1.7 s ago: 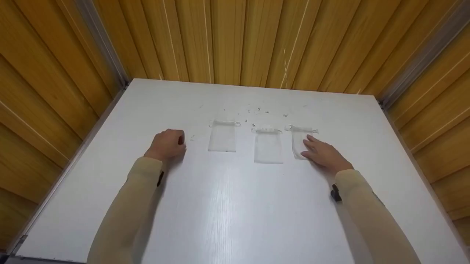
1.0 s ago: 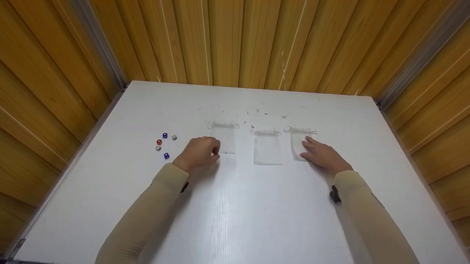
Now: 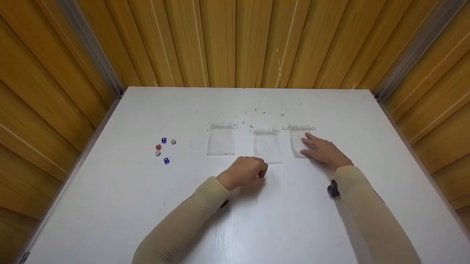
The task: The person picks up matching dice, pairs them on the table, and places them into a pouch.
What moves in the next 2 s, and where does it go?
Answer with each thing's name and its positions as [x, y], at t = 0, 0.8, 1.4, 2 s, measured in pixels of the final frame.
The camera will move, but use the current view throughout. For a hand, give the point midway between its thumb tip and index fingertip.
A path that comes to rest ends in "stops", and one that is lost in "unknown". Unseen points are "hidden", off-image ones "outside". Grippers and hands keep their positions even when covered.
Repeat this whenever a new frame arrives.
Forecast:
left hand: [265, 179] [279, 181] [277, 179] [269, 167]

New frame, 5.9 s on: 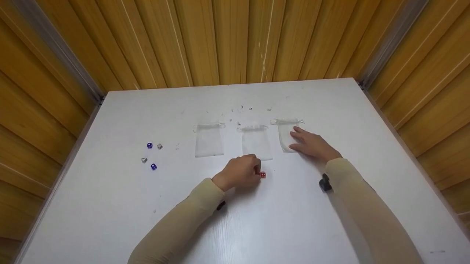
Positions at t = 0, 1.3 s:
left hand: [261, 177] [267, 162]

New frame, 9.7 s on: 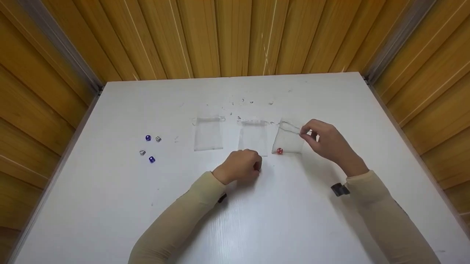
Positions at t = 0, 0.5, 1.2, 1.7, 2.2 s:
left hand: [261, 173] [263, 169] [291, 135] [299, 127] [301, 131]

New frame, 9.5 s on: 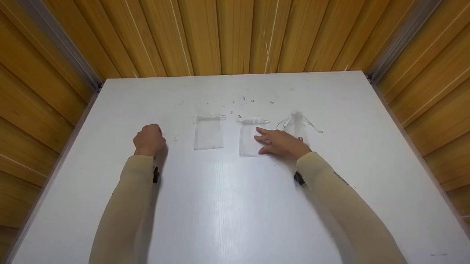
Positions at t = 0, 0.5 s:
left hand: [162, 138] [183, 135]

